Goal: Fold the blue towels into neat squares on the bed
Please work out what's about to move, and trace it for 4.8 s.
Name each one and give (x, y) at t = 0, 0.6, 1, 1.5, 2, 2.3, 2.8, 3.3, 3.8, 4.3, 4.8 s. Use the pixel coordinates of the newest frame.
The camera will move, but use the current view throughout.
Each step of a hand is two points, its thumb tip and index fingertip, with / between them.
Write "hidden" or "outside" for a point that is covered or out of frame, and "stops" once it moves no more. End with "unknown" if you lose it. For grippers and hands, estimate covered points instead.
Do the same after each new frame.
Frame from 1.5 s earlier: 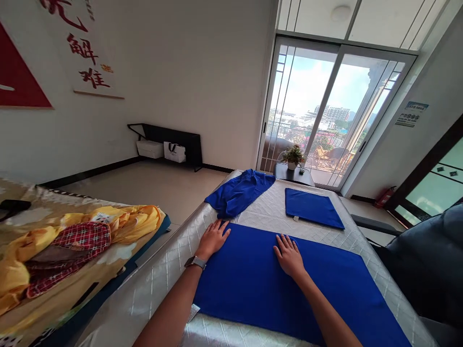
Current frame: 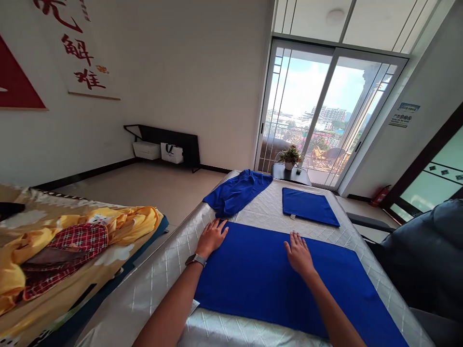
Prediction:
right hand: (286, 243)/(291, 233) (321, 253)/(325, 243) (344, 258)/(350, 250) (335, 256)/(337, 246) (256, 272)/(265, 253) (323, 283)/(331, 268) (366, 291)/(368, 277) (258, 249)/(261, 236) (327, 253)/(330, 243) (342, 256)/(347, 248) (330, 249)/(331, 242)

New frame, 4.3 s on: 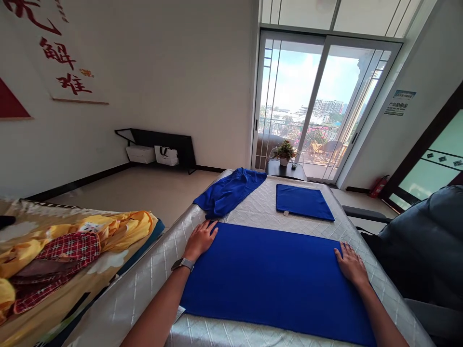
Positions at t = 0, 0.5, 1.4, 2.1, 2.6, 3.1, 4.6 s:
left hand: (216, 229)/(217, 221) (216, 229)/(217, 221) (216, 229)/(216, 221) (212, 227)/(215, 222) (209, 226)/(215, 223) (210, 223)/(214, 222) (208, 222)/(212, 221)
right hand: (336, 252)/(342, 243) (322, 245)/(324, 237) (336, 251)/(341, 242) stops

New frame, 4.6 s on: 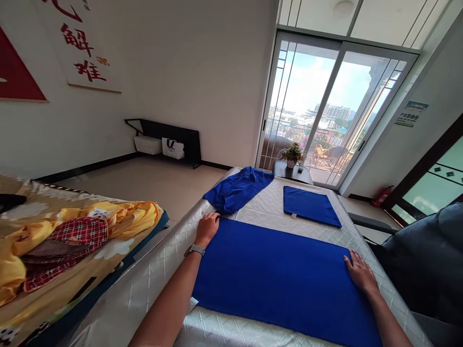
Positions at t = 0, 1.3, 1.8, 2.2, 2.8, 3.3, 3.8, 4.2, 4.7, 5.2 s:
left hand: (218, 218)/(221, 217) (218, 217)/(220, 220) (219, 218)/(222, 217) (225, 223)/(227, 220) (227, 223)/(226, 217) (227, 224)/(227, 218) (227, 223)/(227, 218) (227, 223)/(227, 218) (229, 240)/(229, 232) (223, 277)/(222, 255)
right hand: (346, 258)/(350, 250) (347, 257)/(350, 250) (258, 243)/(259, 232) (299, 249)/(300, 238) (344, 258)/(348, 249) (318, 248)/(318, 239) (294, 250)/(298, 238) (351, 260)/(354, 251) (355, 262)/(354, 252) (268, 284)/(272, 259)

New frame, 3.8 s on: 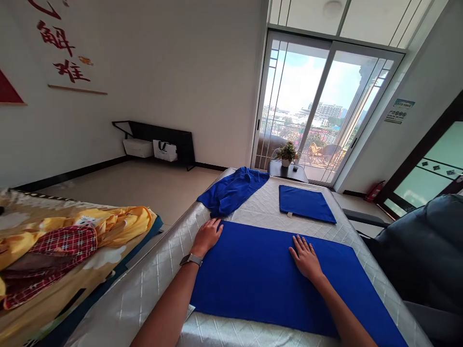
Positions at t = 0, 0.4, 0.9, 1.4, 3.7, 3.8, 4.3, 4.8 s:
blue towel with white tag: (283, 274) (283, 274) (283, 274) (283, 274) (282, 275) (277, 276) (250, 276) (246, 276)
left hand: (222, 226)/(223, 220) (222, 225)/(223, 220) (225, 243)/(225, 234) (219, 281)/(218, 258) (399, 335)/(394, 317) (365, 321)/(363, 304) (198, 309)/(202, 296) (184, 305)/(188, 301)
right hand: (291, 249)/(294, 237) (346, 255)/(349, 247) (350, 257)/(349, 247) (265, 285)/(269, 259) (343, 229)/(345, 232) (331, 225)/(332, 228) (238, 213)/(237, 213) (218, 227)/(218, 224)

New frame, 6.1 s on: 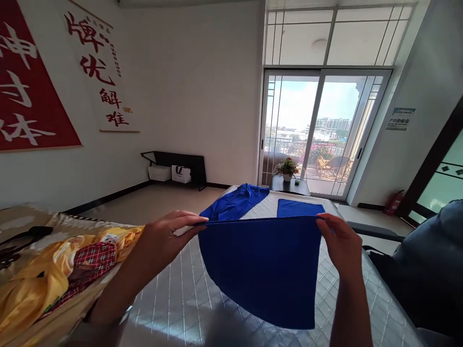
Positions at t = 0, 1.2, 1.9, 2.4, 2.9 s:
blue towel with white tag: (264, 267) (285, 276) (267, 282) (267, 280) (264, 270)
left hand: (211, 225)/(210, 221) (243, 273)/(247, 276) (218, 303)/(219, 307) (217, 297)/(221, 295) (216, 283)/(219, 282)
right hand: (318, 223)/(318, 216) (276, 224)/(274, 216) (303, 321)/(304, 328) unknown

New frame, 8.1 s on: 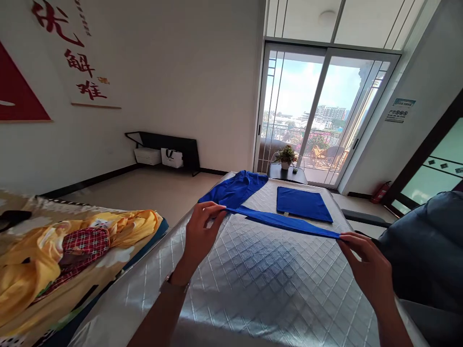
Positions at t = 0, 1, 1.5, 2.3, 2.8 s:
blue towel with white tag: (281, 222) (268, 252) stops
left hand: (225, 214)/(226, 210) (220, 273)/(224, 272) (273, 275)/(277, 265) (238, 271)/(235, 252) (236, 273)/(230, 253)
right hand: (338, 245)/(339, 238) (312, 301)/(307, 299) (295, 282)/(296, 269) (293, 286)/(297, 269) (291, 263)/(296, 250)

